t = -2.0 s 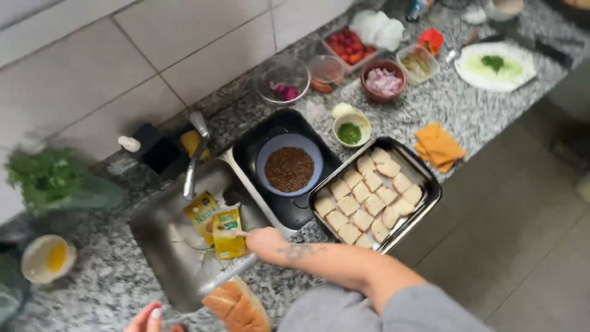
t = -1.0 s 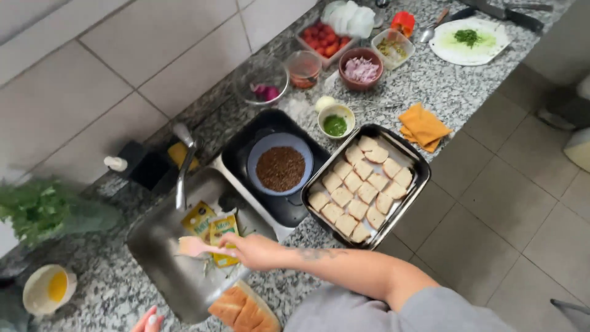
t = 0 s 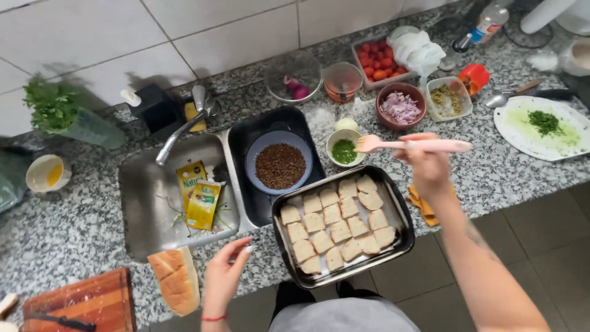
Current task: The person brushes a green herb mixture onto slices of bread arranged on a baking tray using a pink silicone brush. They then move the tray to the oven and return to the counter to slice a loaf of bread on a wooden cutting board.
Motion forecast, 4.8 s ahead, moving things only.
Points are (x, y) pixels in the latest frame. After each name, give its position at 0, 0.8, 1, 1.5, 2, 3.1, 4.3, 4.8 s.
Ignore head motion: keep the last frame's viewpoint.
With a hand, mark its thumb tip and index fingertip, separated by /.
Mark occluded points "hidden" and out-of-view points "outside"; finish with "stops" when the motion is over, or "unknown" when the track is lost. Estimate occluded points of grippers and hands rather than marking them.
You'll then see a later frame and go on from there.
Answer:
pink silicone brush: (412, 145) (371, 126) (340, 156) (280, 216) (341, 230) (356, 254) (341, 228) (278, 280)
small white bowl of green herb mixture: (346, 148) (337, 131) (305, 159) (228, 273) (233, 273) (237, 279) (235, 282) (256, 273)
left hand: (249, 250)/(252, 240) (323, 145)/(316, 133) (295, 170)/(285, 156) (218, 289)/(212, 259) (221, 287)/(221, 263) (224, 296)/(222, 270) (223, 299)/(220, 272) (244, 288)/(242, 261)
right hand: (410, 142)/(403, 143) (366, 123)/(364, 124) (336, 164)/(333, 161) (279, 205)/(277, 213) (347, 221)/(340, 225) (347, 258)/(346, 253) (336, 220)/(336, 234) (274, 282)/(275, 279)

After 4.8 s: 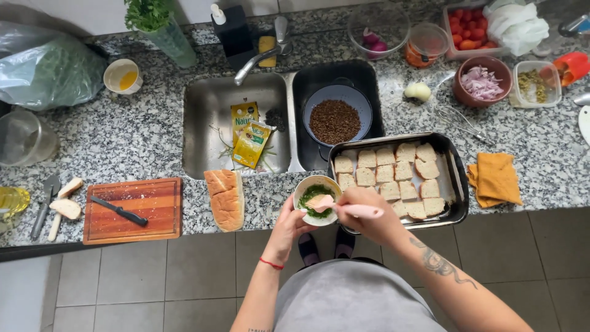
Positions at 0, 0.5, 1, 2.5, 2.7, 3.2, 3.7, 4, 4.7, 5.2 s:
pink silicone brush: (343, 207) (387, 188) (398, 196) (387, 184) (390, 186) (396, 181) (409, 184) (418, 181) (397, 176) (398, 164)
small white bowl of green herb mixture: (318, 200) (316, 199) (300, 200) (322, 194) (319, 193) (301, 195) (302, 199) (309, 199) (314, 189) (304, 195)
left hand: (304, 210)/(301, 189) (303, 209)/(299, 190) (288, 211)/(282, 192) (308, 204)/(306, 184) (308, 202)/(304, 184) (289, 209)/(285, 188) (289, 212)/(285, 191) (297, 212)/(293, 191) (303, 201)/(299, 183) (293, 206)/(287, 187)
right hand: (339, 208)/(340, 205) (400, 179)/(391, 183) (393, 194)/(389, 193) (381, 176)/(376, 187) (400, 178)/(391, 184) (393, 176)/(390, 179) (408, 179)/(403, 182) (419, 171)/(410, 177) (409, 171)/(398, 174) (396, 158)/(391, 161)

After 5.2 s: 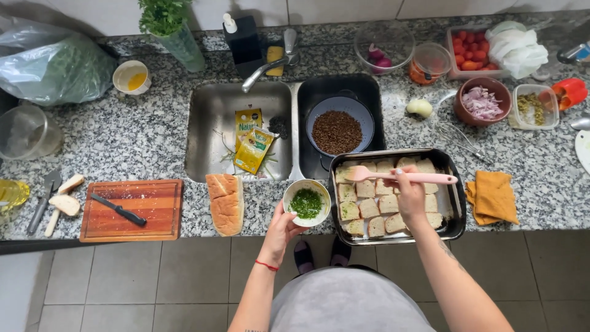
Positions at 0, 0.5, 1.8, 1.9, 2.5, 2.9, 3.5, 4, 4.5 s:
pink silicone brush: (400, 176) (391, 177) (415, 175) (427, 180) (415, 193) (417, 191) (436, 187) (430, 177) (448, 176)
small white bowl of green herb mixture: (306, 202) (305, 203) (314, 203) (317, 202) (334, 197) (321, 199) (316, 202) (320, 202) (321, 201)
left hand: (295, 213)/(290, 194) (294, 213)/(289, 194) (300, 213)/(297, 193) (304, 213)/(301, 193) (322, 206)/(319, 188) (309, 209)/(305, 190) stops
right hand: (399, 171)/(394, 173) (390, 170)/(386, 173) (416, 166)/(408, 181) (435, 166)/(424, 178) (425, 186)/(415, 191) (415, 187)/(412, 186) (431, 180)/(426, 183) (433, 165)/(427, 180) (455, 163)/(446, 179)

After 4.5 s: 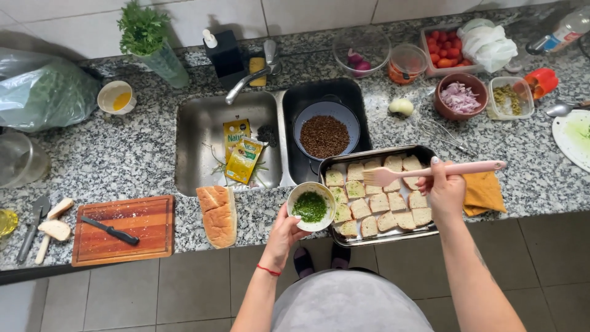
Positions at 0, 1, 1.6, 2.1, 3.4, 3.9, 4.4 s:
pink silicone brush: (431, 172) (404, 178) (425, 177) (353, 206) (407, 185) (425, 192) (436, 196)
small white bowl of green herb mixture: (311, 206) (313, 203) (308, 206) (330, 208) (325, 231) (340, 221) (339, 218)
left hand: (299, 218)/(294, 198) (301, 216)/(297, 196) (297, 218)/(292, 198) (319, 220)/(316, 197) (318, 250)/(305, 229) (331, 236)/(320, 215) (331, 231)/(321, 212)
right hand: (436, 158)/(430, 174) (402, 175)/(402, 175) (423, 173)/(421, 174) (343, 212)/(345, 205) (395, 182)/(394, 191) (406, 190)/(401, 201) (424, 190)/(418, 199)

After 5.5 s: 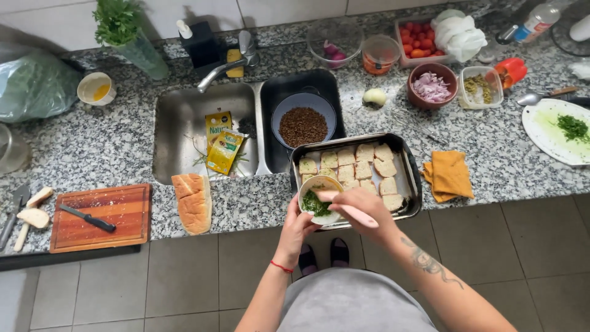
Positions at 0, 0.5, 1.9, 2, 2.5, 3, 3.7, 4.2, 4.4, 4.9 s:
pink silicone brush: (344, 207) (386, 183) (387, 185) (366, 195) (368, 196) (389, 187) (398, 179) (415, 177) (397, 182) (362, 188)
small white bowl of green herb mixture: (321, 200) (325, 199) (326, 201) (328, 201) (328, 201) (324, 200) (307, 201) (310, 201) (319, 200) (325, 201)
left hand: (312, 213)/(304, 192) (316, 211)/(309, 192) (315, 213)/(309, 192) (318, 213)/(312, 191) (317, 214)/(311, 191) (315, 213)/(309, 191) (298, 215)/(291, 195) (300, 215)/(294, 195) (309, 214)/(303, 193) (315, 213)/(308, 191)
right hand: (334, 206)/(331, 201) (375, 176)/(370, 184) (367, 187)/(368, 189) (349, 198)/(353, 199) (352, 196)/(355, 200) (388, 178)/(383, 189) (384, 175)/(383, 178) (402, 173)/(398, 176) (378, 181)/(377, 183) (343, 188)/(342, 193)

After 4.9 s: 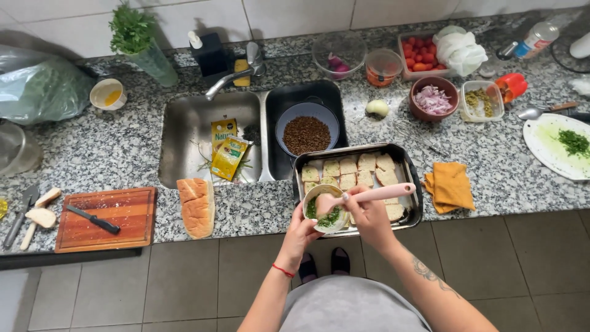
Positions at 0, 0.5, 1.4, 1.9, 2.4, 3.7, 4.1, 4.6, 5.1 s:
pink silicone brush: (362, 196) (374, 200) (389, 173) (397, 171) (400, 150) (365, 198) (388, 193) (415, 189) (431, 190)
small white bowl of green herb mixture: (325, 208) (323, 206) (299, 209) (300, 208) (296, 210) (327, 202) (333, 199) (325, 199) (319, 203)
left hand: (316, 220)/(309, 198) (313, 217)/(308, 197) (290, 223)/(284, 203) (290, 222)/(283, 201) (287, 224)/(280, 204) (318, 214)/(310, 191) (324, 209)/(316, 190) (316, 209)/(308, 190) (309, 215)/(302, 195)
right hand: (344, 196)/(343, 200) (361, 197)/(357, 200) (378, 168)/(376, 172) (384, 167)/(383, 172) (388, 144)/(386, 156) (349, 197)/(351, 197) (369, 190)/(366, 196) (405, 186)/(403, 188) (415, 186)/(412, 188)

